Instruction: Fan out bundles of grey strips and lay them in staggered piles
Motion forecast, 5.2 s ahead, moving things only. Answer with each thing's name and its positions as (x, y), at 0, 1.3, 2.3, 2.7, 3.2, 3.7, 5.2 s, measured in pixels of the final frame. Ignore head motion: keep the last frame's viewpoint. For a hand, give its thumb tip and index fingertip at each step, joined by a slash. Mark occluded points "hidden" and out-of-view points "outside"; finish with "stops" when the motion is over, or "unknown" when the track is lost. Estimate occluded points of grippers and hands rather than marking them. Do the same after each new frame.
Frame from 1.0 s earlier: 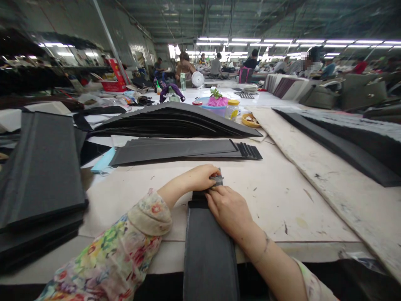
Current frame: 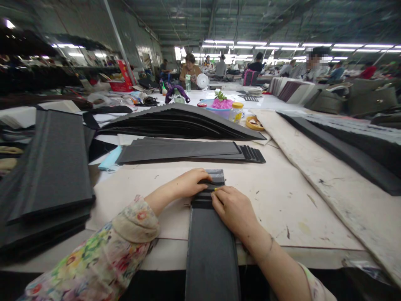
left hand: (206, 187)/(213, 184) (196, 170)/(203, 170) (213, 170)/(213, 174) (215, 179)/(223, 177) (220, 183)/(222, 185) (203, 181)/(208, 177) (214, 173)/(216, 173)
right hand: (215, 195)/(215, 201) (209, 189)/(209, 191) (211, 190)/(211, 192) (211, 190)/(212, 194) (214, 190)/(213, 193) (211, 186)/(211, 180) (211, 184)/(212, 186)

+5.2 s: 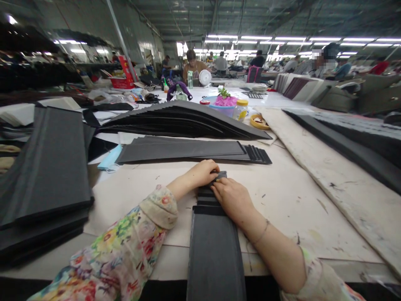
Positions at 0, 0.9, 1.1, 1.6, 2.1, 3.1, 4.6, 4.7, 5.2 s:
small bundle of grey strips: (216, 247) (215, 247) (216, 247) (217, 249) (216, 247) (216, 250) (257, 163) (222, 147) (198, 158)
left hand: (216, 175)/(218, 174) (221, 178)/(224, 181) (215, 177)/(220, 176) (208, 177)/(213, 175) (199, 177)/(206, 177) (204, 225)/(207, 185) (173, 181)/(192, 139) (170, 152)/(184, 125) (190, 153)/(187, 140)
right hand: (214, 187)/(215, 189) (216, 186)/(214, 188) (217, 184)/(214, 183) (214, 181)/(213, 174) (216, 179)/(218, 181) (231, 163)/(226, 170) unknown

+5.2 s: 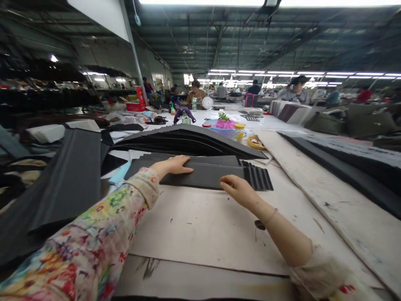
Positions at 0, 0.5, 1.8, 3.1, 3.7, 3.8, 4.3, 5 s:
thick bundle of grey strips: (197, 160) (191, 159) (189, 174) (190, 179) (207, 183) (205, 184) stops
left hand: (193, 171)/(191, 158) (213, 156)/(206, 159) (220, 184)/(218, 161) (208, 187)/(208, 171) (215, 190)/(214, 172) (217, 190)/(220, 170) (231, 228)/(232, 229) outside
right hand: (222, 186)/(219, 186) (218, 191)/(214, 191) (282, 167)/(264, 162) (217, 187)/(224, 177) (244, 197)/(252, 186) stops

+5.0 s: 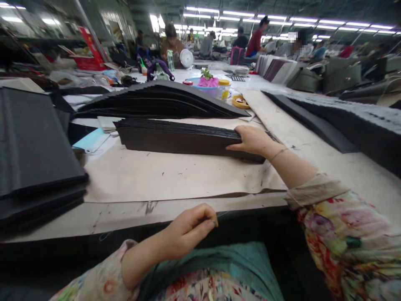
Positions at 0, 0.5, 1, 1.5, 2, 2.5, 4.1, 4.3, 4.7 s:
thin loose thread: hidden (245, 227) (263, 225) (259, 226) (246, 231) (298, 255) hidden hidden hidden
left hand: (215, 223)/(216, 231) (227, 247)/(223, 255) (250, 259)/(243, 263) (249, 252)/(242, 257) (230, 236)/(225, 244) (277, 234)/(268, 236) (275, 243)/(274, 243) (281, 264)/(284, 265) (237, 201)/(246, 199)
right hand: (227, 148)/(235, 137) (232, 149)/(230, 128) (243, 129)/(242, 114) (234, 133)/(231, 128) (267, 231)/(255, 225) (336, 275)/(328, 275) unknown

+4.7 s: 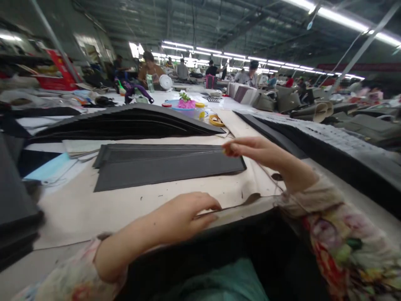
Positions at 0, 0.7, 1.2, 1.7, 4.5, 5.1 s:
thick bundle of grey strips: (172, 164) (167, 164) (165, 163) (177, 163) (187, 187) (171, 182)
left hand: (215, 216)/(224, 213) (184, 186)/(187, 184) (185, 185)/(187, 183) (190, 195)/(194, 194) (128, 188)/(136, 177) (136, 211)/(144, 201)
right hand: (230, 148)/(221, 151) (174, 144)/(177, 144) (167, 162)/(166, 145) (171, 169)/(166, 149) unknown

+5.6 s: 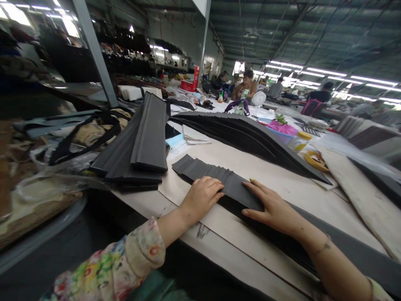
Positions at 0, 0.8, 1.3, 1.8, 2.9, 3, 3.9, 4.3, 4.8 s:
thick bundle of grey strips: (266, 212) (257, 207) (257, 207) (258, 208) (259, 208) (259, 208) (258, 209) (261, 211) (263, 212)
left hand: (224, 194)/(227, 189) (195, 178)/(199, 174) (199, 183)/(204, 180) (198, 184)/(203, 180) (199, 184)/(203, 181) (199, 184)/(203, 179) (198, 184)/(202, 180) (198, 181)/(203, 179) (201, 178)/(202, 169)
right hand: (245, 212)/(244, 184) (246, 210)/(244, 188) (249, 205)/(244, 191) (250, 207)/(245, 192) (266, 210)/(244, 194) (264, 209)/(244, 194) (253, 209)/(246, 195) stops

